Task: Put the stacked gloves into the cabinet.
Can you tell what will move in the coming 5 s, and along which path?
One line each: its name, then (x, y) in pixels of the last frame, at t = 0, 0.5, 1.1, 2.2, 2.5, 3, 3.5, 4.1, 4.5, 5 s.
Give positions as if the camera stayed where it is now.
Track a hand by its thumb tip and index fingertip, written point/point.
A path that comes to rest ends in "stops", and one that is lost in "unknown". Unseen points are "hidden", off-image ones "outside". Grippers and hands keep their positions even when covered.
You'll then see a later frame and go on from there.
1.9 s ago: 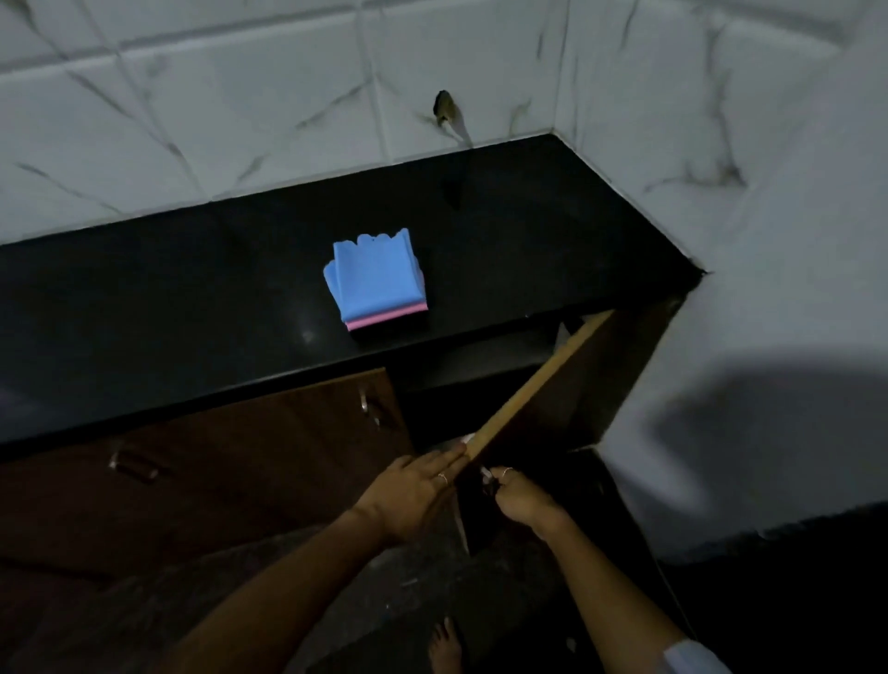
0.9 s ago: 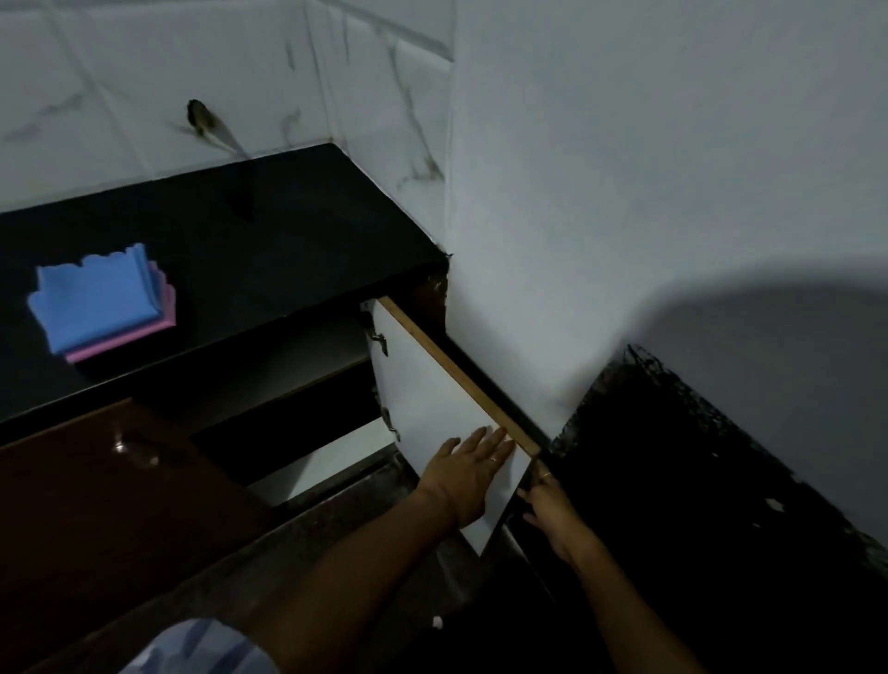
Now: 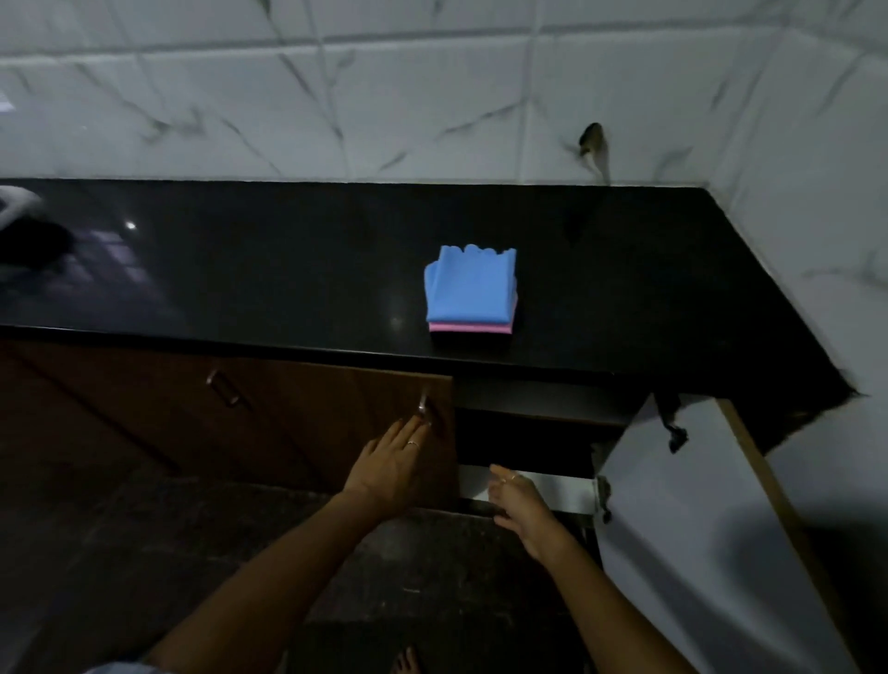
stack of blue and pink gloves: (472, 289) (472, 289) (472, 289) (472, 289) (472, 289) (472, 289) (472, 289) (472, 287) (474, 313) (473, 382)
brown cabinet door with white inside: (354, 431) (359, 428) (330, 462) (246, 478) (246, 493) (225, 469) stops
left hand: (421, 467)/(426, 415) (415, 418)/(420, 373) (341, 507)/(334, 462) (71, 616)/(61, 565) (111, 616)/(80, 578) (364, 436)/(349, 448) (428, 307)/(410, 324) (461, 276)/(443, 296) (464, 306)/(446, 320) (465, 375)/(450, 385)
right hand: (493, 486)/(492, 467) (451, 405)/(445, 381) (398, 528)/(370, 518) (122, 633)/(103, 602) (195, 604)/(162, 574) (440, 453)/(410, 408) (515, 304)/(523, 318) (485, 269)/(506, 289) (484, 299)/(496, 305) (482, 376)/(489, 375)

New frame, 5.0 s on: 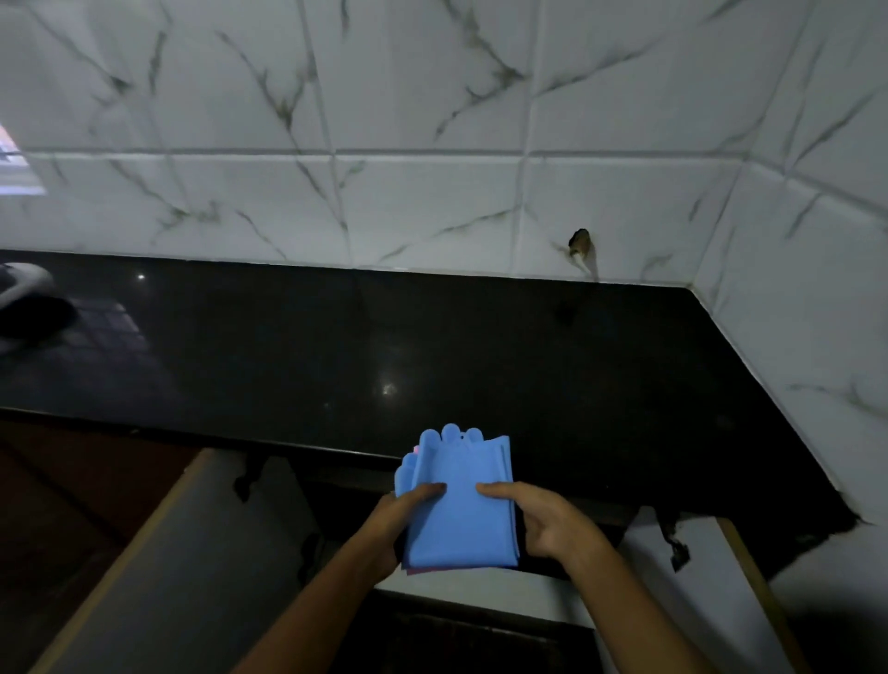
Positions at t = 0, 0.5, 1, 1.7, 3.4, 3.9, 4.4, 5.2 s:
stack of blue and pink gloves: (459, 500) (450, 627) (444, 553) (460, 460) (464, 474) stops
brown cabinet door with white inside: (180, 570) (180, 570) (180, 570) (180, 570) (184, 614) (203, 602) (278, 584) (332, 529)
left hand: (452, 491)/(437, 496) (441, 609)/(431, 590) (433, 553)/(428, 543) (450, 456)/(452, 454) (82, 591)/(159, 553) (74, 647)/(128, 616) outside/(226, 643) (385, 477)/(416, 432)
right hand: (469, 494)/(477, 489) (458, 616)/(453, 612) (452, 553)/(451, 543) (470, 463)/(470, 464) outside unknown

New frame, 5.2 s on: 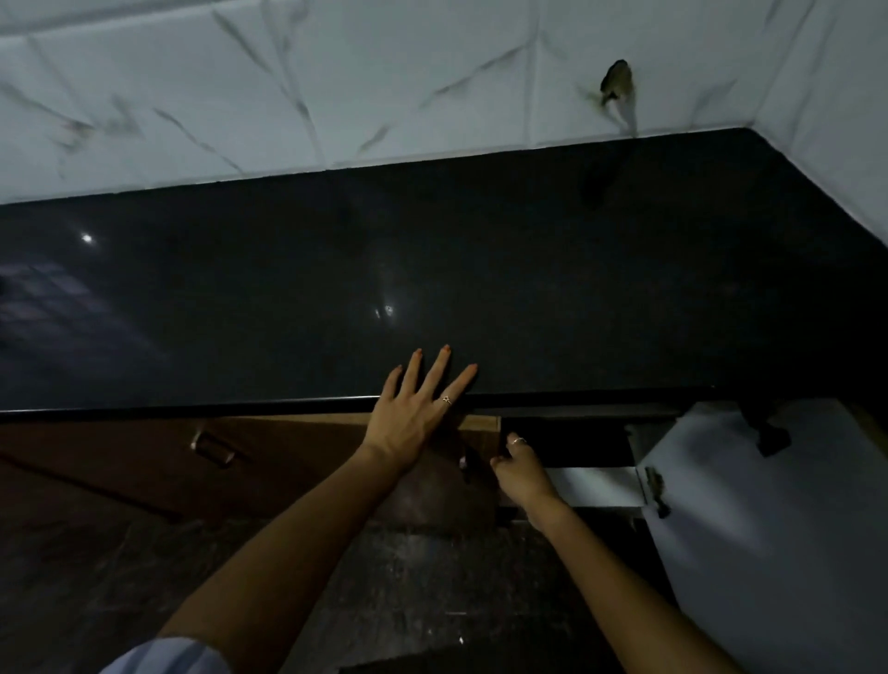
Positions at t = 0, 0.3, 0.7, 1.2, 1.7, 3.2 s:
brown cabinet door with white inside: (777, 535) (777, 535) (777, 535) (777, 535) (765, 563) (628, 472)
left hand: (435, 416)/(467, 360) (431, 416)/(470, 360) (497, 500)/(526, 440) outside outside (526, 487)/(533, 378)
right hand: (496, 461)/(492, 438) (500, 449)/(498, 418) (573, 530)/(567, 500) outside outside (549, 486)/(547, 488)

